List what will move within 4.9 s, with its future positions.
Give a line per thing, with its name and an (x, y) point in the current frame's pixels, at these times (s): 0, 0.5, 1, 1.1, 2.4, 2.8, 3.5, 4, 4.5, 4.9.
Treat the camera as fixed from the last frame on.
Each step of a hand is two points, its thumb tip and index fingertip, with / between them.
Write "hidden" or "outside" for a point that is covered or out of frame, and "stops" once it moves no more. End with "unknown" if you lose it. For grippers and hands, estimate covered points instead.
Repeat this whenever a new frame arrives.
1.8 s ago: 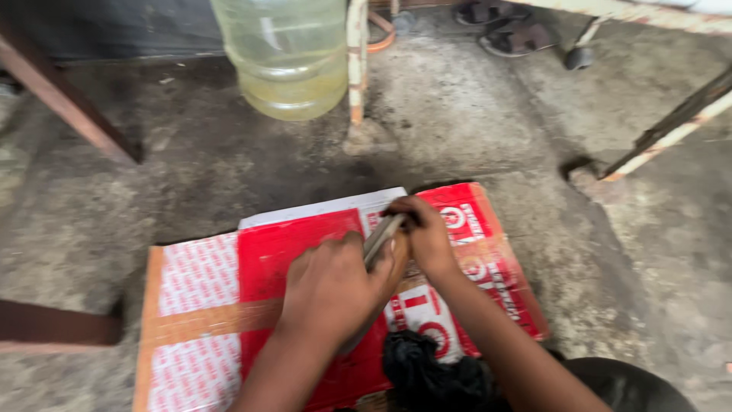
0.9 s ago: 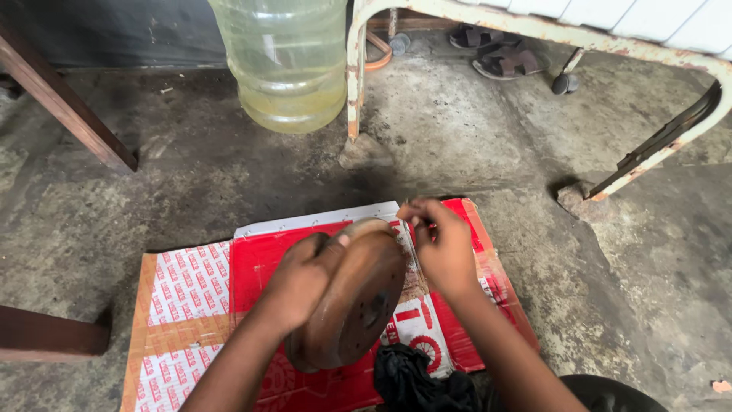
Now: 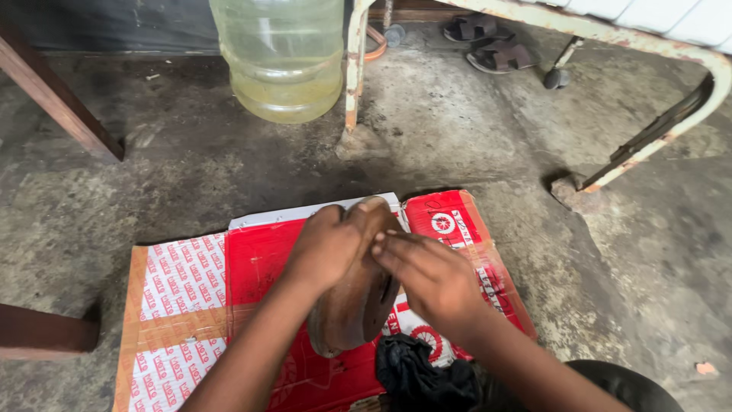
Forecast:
rusty metal brake drum: (355, 286) (361, 274) (353, 272) (364, 273) (371, 271) (374, 273) (376, 279) (374, 278) (381, 275) (388, 269)
small piece of sandpaper: (383, 237) (409, 212) hidden hidden (395, 241) (399, 233) hidden hidden hidden hidden
left hand: (363, 204)/(355, 237) (358, 199)/(345, 225) (362, 191)/(345, 215) (369, 193)/(351, 217) (389, 193)/(370, 220) (382, 192)/(367, 219) (385, 197)/(366, 221) (385, 199)/(364, 224) (384, 196)/(361, 220) (396, 216)/(367, 236)
right hand: (409, 264)/(385, 245) (432, 237)/(404, 208) (405, 261)/(387, 239) (407, 239)/(392, 213) (417, 261)/(399, 246) (431, 248)/(403, 229) (426, 253)/(408, 231) (415, 267)/(400, 252) (441, 240)/(427, 216) (455, 222)/(442, 205)

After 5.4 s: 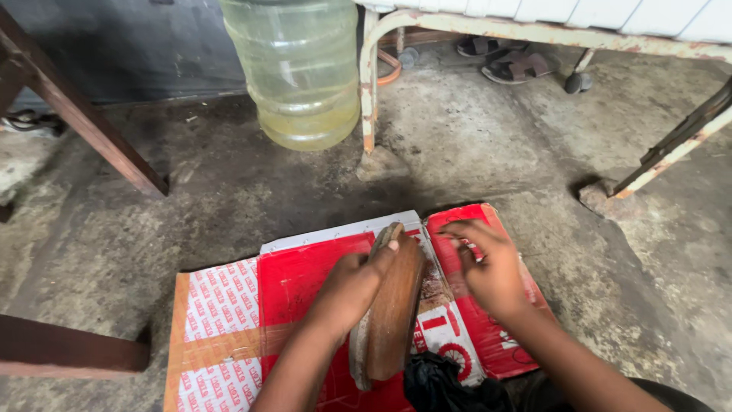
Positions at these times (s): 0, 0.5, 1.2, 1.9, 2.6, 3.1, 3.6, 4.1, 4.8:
rusty metal brake drum: (389, 307) (370, 312) (360, 312) (367, 312) (366, 309) (362, 309) (364, 307) (372, 317) (380, 313)
left hand: (392, 245)/(384, 282) (373, 230)/(357, 257) (367, 230)/(351, 253) (362, 235)/(350, 255) (363, 227)/(351, 244) (360, 228)/(351, 253) (356, 232)/(349, 252) (383, 247)/(372, 266) (397, 245)/(389, 237)
right hand: (462, 250)/(446, 232) (425, 261)/(411, 252) (420, 262)/(398, 246) (426, 262)/(403, 243) (419, 274)/(396, 256) (413, 294)/(394, 278) (428, 265)/(399, 244) (419, 282)/(402, 265) (436, 277)/(405, 257)

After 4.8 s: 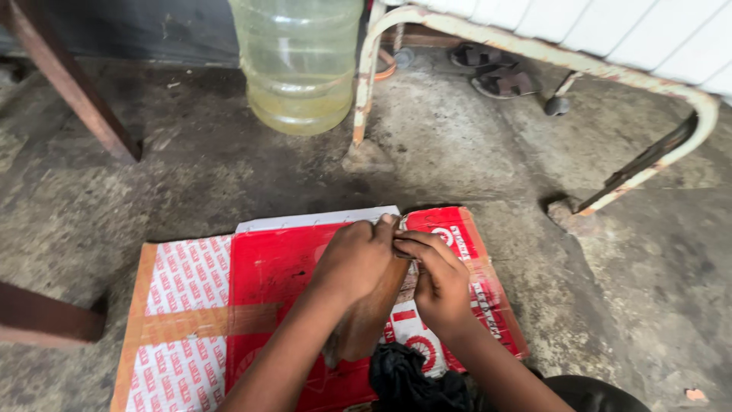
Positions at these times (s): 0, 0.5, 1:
small piece of sandpaper: (400, 247) (409, 234) (394, 249)
left hand: (393, 232)/(384, 225) (379, 215)/(367, 243) (384, 213)/(356, 239)
right hand: (428, 267)/(401, 244) (433, 256)/(415, 234) (408, 264)/(397, 249)

